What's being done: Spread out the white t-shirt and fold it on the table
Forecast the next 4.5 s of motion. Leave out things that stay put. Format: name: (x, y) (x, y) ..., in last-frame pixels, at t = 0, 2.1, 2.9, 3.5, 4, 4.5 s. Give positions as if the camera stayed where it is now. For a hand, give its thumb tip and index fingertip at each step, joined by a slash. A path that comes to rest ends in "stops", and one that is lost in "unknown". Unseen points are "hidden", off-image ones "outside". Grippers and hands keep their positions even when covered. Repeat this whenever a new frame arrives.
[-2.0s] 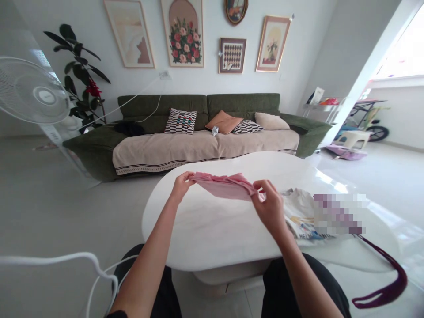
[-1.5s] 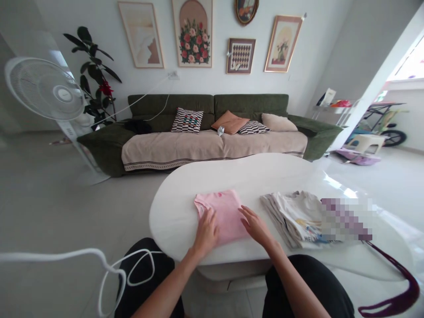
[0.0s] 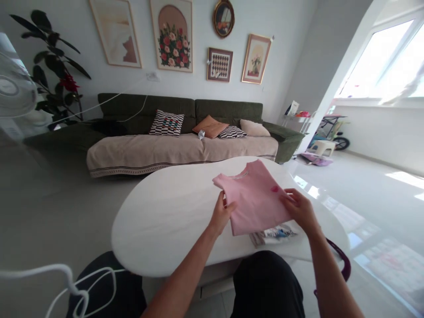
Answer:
pink t-shirt: (254, 198) (262, 214) (173, 222) (164, 236) stops
white t-shirt with cartoon print: (276, 235) hidden (257, 198) (232, 209) (161, 213) (146, 220)
white t-shirt with navy collar: hidden hidden (272, 218) (272, 218) (267, 219) (203, 190)
left hand: (238, 202)/(231, 192) (170, 255)/(177, 250) (146, 247)/(142, 242) (185, 255)/(187, 254) (145, 215)/(134, 210) (172, 214)/(161, 203)
right hand: (282, 198)/(281, 195) (265, 201)/(262, 203) (240, 201)/(238, 204) (242, 205)/(241, 210) (280, 220)/(282, 221) (213, 208)/(209, 208)

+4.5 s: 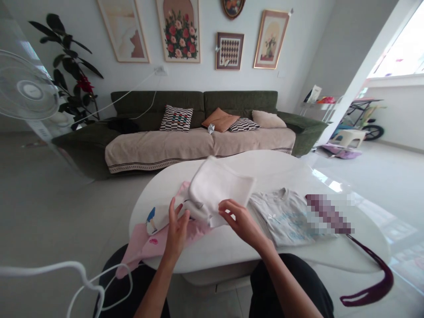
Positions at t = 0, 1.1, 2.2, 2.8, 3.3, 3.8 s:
white t-shirt with navy collar: (219, 190) (173, 229) stops
light grey t-shirt with pale blue print: (288, 218) (178, 203) (179, 205) (177, 214) (175, 220) (142, 145)
white t-shirt with rainbow print: hidden (287, 215) hidden (186, 201) (200, 176) (282, 202)
left hand: (186, 213)/(174, 201) (160, 219)/(146, 209) (158, 241)/(153, 228) (170, 214)/(170, 203) (151, 207)/(147, 201) (122, 115)/(126, 115)
right hand: (229, 209)/(224, 208) (294, 222)/(292, 222) unknown

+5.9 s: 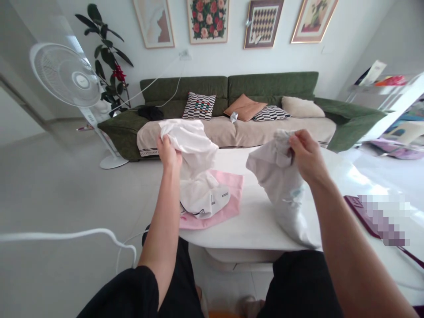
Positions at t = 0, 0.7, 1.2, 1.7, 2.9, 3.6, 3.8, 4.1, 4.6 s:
pink t-shirt: (215, 215) (215, 215) (215, 215) (215, 215) (215, 215) (194, 211) (193, 215) (190, 217) (190, 217)
white t-shirt with cartoon print: hidden (189, 200) (189, 200) (241, 166) (296, 227) (300, 228) (298, 228) (321, 213) (308, 226)
white t-shirt with navy collar: (205, 196) (215, 185) (244, 207) (254, 207) (198, 177) (189, 184) stops
light grey t-shirt with pale blue print: (284, 181) hidden hidden hidden (215, 166) stops
white t-shirt with rainbow print: hidden (179, 155) (185, 171) (186, 167) (166, 197) stops
right hand: (289, 137)/(290, 144) (221, 157)/(218, 157) (237, 180)/(235, 176) (282, 137)/(267, 137) (308, 227)/(310, 222) (310, 227)/(310, 222) (313, 223)/(311, 223) (354, 192)/(343, 198) unknown

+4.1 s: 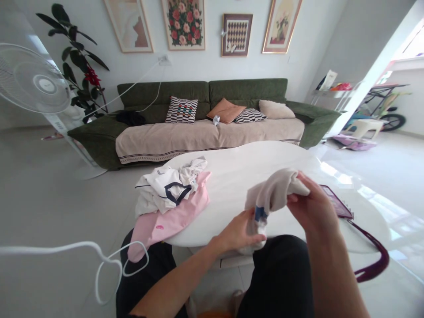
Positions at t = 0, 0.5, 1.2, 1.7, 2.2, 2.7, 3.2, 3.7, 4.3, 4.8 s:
white t-shirt with cartoon print: (272, 198) (266, 211) (243, 203) (242, 197) (240, 204) (234, 205) (190, 255) (265, 137) (250, 194) (253, 198)
left hand: (264, 239)/(260, 212) (211, 184)/(212, 188) (212, 211)/(212, 199) (217, 218)/(219, 208) (235, 232)/(240, 214) (190, 193)/(194, 196) (167, 217)/(173, 233) (205, 143)/(210, 138) (217, 217)/(218, 219) (238, 205)/(238, 194)

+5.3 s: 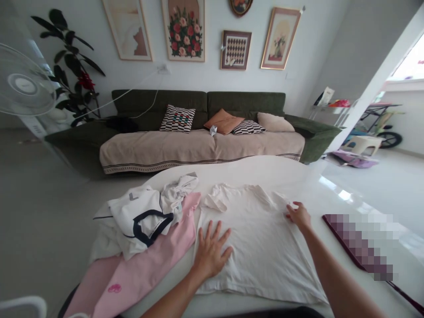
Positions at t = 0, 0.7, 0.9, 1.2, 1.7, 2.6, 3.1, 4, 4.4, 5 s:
white t-shirt with cartoon print: (253, 240) (250, 241) (249, 240) (245, 236) (246, 239) (244, 237) (244, 237) (246, 243) (251, 243) (257, 240)
left hand: (233, 249)/(231, 230) (234, 248)/(231, 229) (233, 248)/(231, 229) (231, 250)/(229, 229) (231, 251)/(229, 228) (229, 265)/(226, 238) (224, 297)/(224, 263) (193, 188)/(191, 189) unknown

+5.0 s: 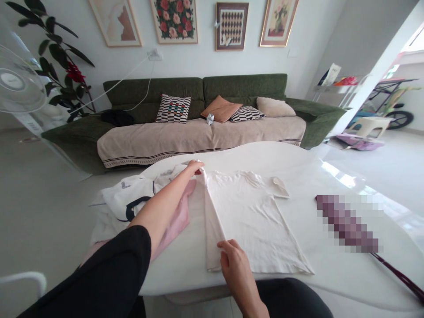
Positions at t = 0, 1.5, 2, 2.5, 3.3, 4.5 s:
white t-shirt with cartoon print: (246, 221) (241, 224) (240, 224) (244, 226) hidden (236, 232)
left hand: (204, 163)/(202, 164) (203, 178)/(202, 171) (221, 193)/(217, 182) (222, 204)/(219, 191) (223, 204)/(219, 191) (222, 204)/(218, 198)
right hand: (229, 253)/(218, 247) (189, 267)/(188, 240) (189, 266)/(199, 236) (279, 195)/(283, 195) unknown

